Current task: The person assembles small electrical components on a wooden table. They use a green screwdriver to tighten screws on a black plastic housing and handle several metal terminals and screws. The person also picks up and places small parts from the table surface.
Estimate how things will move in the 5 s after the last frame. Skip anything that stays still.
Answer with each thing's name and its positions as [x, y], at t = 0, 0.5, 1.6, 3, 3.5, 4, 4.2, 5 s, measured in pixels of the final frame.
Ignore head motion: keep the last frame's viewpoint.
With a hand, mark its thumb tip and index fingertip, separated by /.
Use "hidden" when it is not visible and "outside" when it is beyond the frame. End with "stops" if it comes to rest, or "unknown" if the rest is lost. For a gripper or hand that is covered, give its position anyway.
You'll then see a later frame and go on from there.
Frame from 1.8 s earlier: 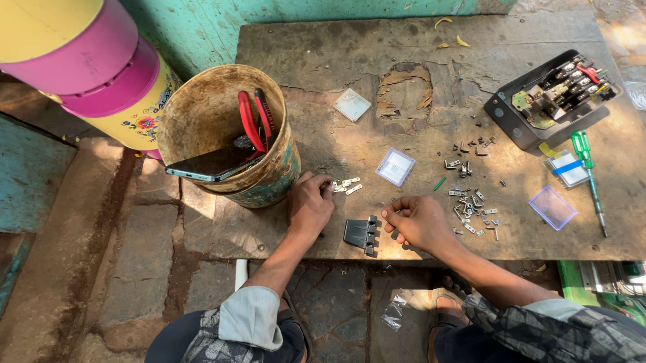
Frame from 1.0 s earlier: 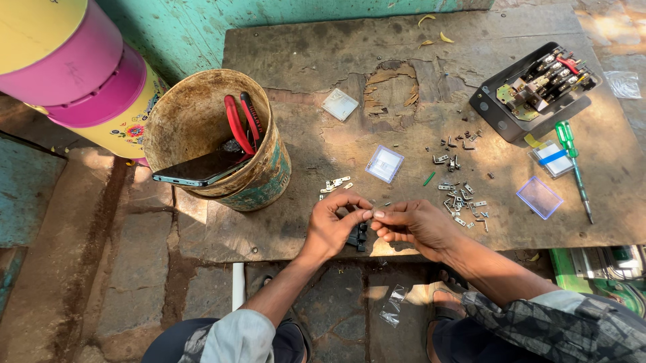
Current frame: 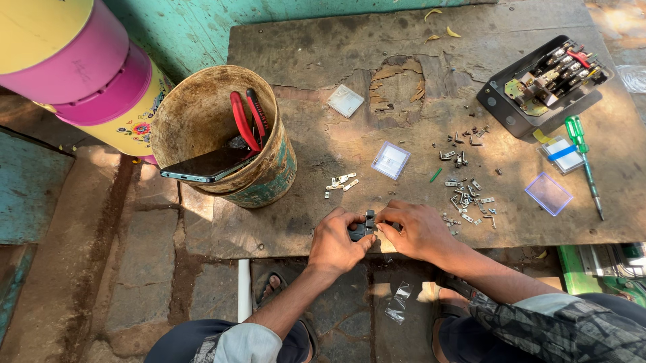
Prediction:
left hand: [374, 239]/[361, 222] [374, 239]/[362, 220] [364, 238]/[355, 222] [365, 215]/[368, 219] [355, 231]/[355, 227] [358, 236]/[356, 234] stops
right hand: [381, 228]/[381, 223] [381, 224]/[380, 220] [373, 223]/[378, 232] [375, 225]/[374, 220] [392, 237]/[390, 235] [377, 238]/[384, 228] [378, 235]/[384, 226] [378, 234]/[391, 231]

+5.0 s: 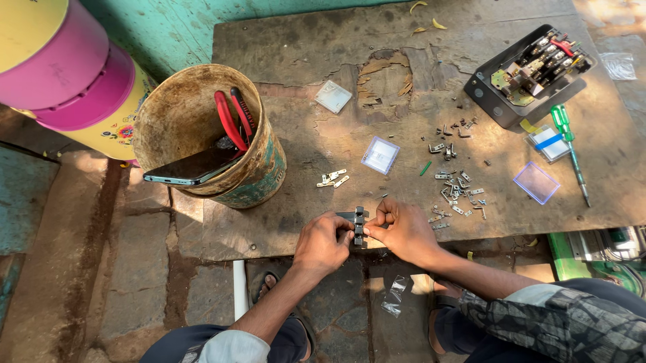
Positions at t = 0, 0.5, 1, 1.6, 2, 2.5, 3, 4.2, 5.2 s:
flat metal contact strip: hidden hidden [323, 187] [323, 187] [366, 219] [366, 239] [363, 239] hidden hidden
left hand: [352, 234]/[348, 232] [352, 231]/[348, 228] [319, 182]/[317, 179] [320, 175]/[317, 175] [364, 218]/[362, 213] [353, 241]/[351, 233] [356, 245]/[352, 236] [349, 240]/[348, 231] [365, 223]/[353, 216]
right hand: [371, 230]/[383, 226] [366, 228]/[381, 225] [378, 220]/[392, 217] [380, 217]/[385, 210] [380, 218]/[369, 224] [373, 246]/[375, 241] [371, 238]/[370, 233] [387, 205]/[387, 206] [386, 214]/[386, 206]

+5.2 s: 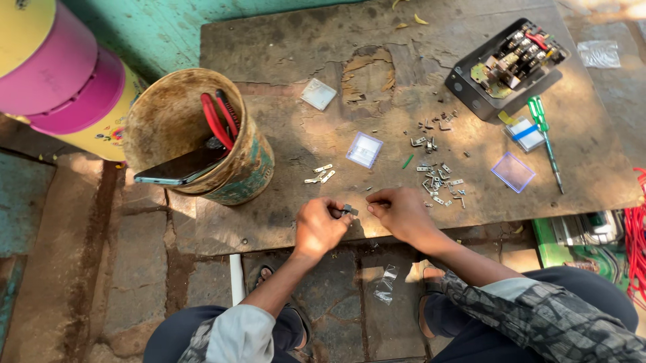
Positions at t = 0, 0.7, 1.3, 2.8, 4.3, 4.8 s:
black plastic housing: [343, 212] [333, 218] [335, 217] [333, 220] [340, 229] [339, 230]
green screwdriver: [545, 137] [545, 137] [545, 137] [530, 112] [455, 184] [449, 207]
left hand: [350, 217]/[339, 211] [339, 220]/[331, 212] [342, 218]/[332, 210] [334, 216]/[329, 210] [336, 222]/[337, 211] [337, 223]/[339, 214]
right hand: [370, 207]/[371, 200] [377, 212]/[380, 209] [383, 210]/[386, 207] [503, 133]/[509, 128] [382, 202]/[403, 188] [376, 211]/[393, 200]

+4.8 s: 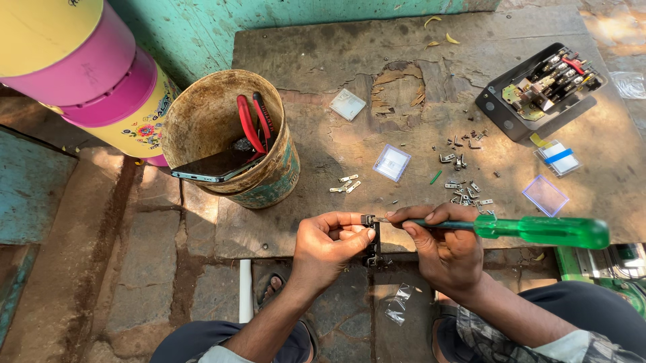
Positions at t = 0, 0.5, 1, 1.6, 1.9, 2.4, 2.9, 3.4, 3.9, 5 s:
black plastic housing: [371, 240] [376, 242] [373, 244] [377, 247] [376, 246] [376, 246] [375, 244] [338, 221] [344, 219] [344, 220]
green screwdriver: [500, 228] [493, 207] [506, 223] [499, 236] [520, 240] [501, 245] [537, 205] [426, 172] [419, 166] [419, 166]
left hand: [370, 233]/[370, 223] [368, 235]/[370, 225] [368, 234]/[370, 224] [371, 237]/[373, 227] [369, 237]/[373, 227] [373, 238]/[372, 226] [370, 238]/[371, 226] [345, 224]/[336, 214] [351, 223]/[339, 216] [351, 224]/[341, 214]
right hand: [411, 224]/[432, 215] [412, 219]/[434, 205] [416, 224]/[438, 214] [406, 231]/[428, 223] [416, 232]/[441, 224] [409, 237]/[431, 230] [439, 202]/[455, 189] [420, 199]/[435, 191] [403, 189]/[402, 186] [398, 161]/[397, 155]

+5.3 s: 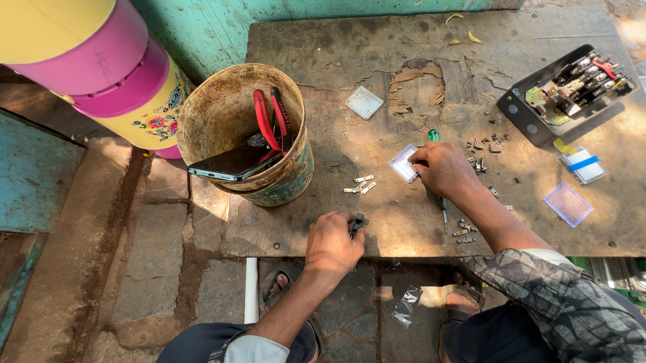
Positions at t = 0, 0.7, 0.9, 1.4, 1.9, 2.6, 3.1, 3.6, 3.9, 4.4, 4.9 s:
tiny metal spring: hidden hidden [409, 156] [376, 205] [378, 206] [372, 214] [362, 233] [363, 230] [365, 225] stops
left hand: [363, 229]/[353, 219] [364, 230]/[354, 220] [363, 230]/[353, 220] [375, 219]/[365, 199] [376, 222]/[369, 220] [359, 225]/[351, 217] [358, 237]/[346, 227] [357, 235]/[349, 226] [363, 229]/[353, 221] stops
right hand: [414, 166]/[412, 161] [411, 159]/[415, 159] [411, 158]/[414, 157] [387, 203]/[383, 198] [387, 206]/[387, 200] [377, 216]/[379, 212] [368, 234]/[368, 226] [366, 230]/[366, 223] [369, 225]/[370, 220] [367, 229]/[375, 220] [374, 223]/[375, 220]

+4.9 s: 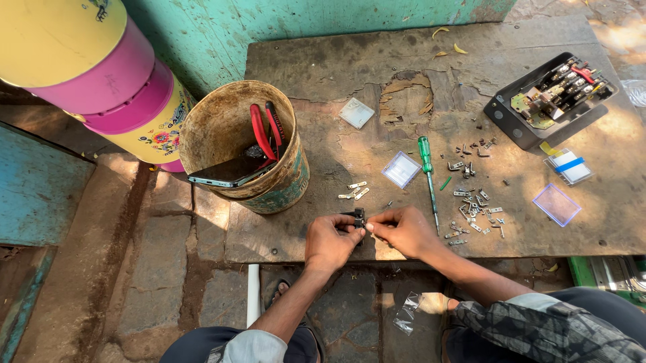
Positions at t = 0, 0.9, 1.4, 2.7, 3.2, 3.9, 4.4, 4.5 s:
left hand: [363, 232]/[352, 222] [363, 233]/[351, 224] [362, 233]/[351, 224] [363, 237]/[353, 225] [364, 239]/[352, 227] [360, 240]/[349, 225] [363, 244]/[353, 235] [363, 244]/[353, 234]

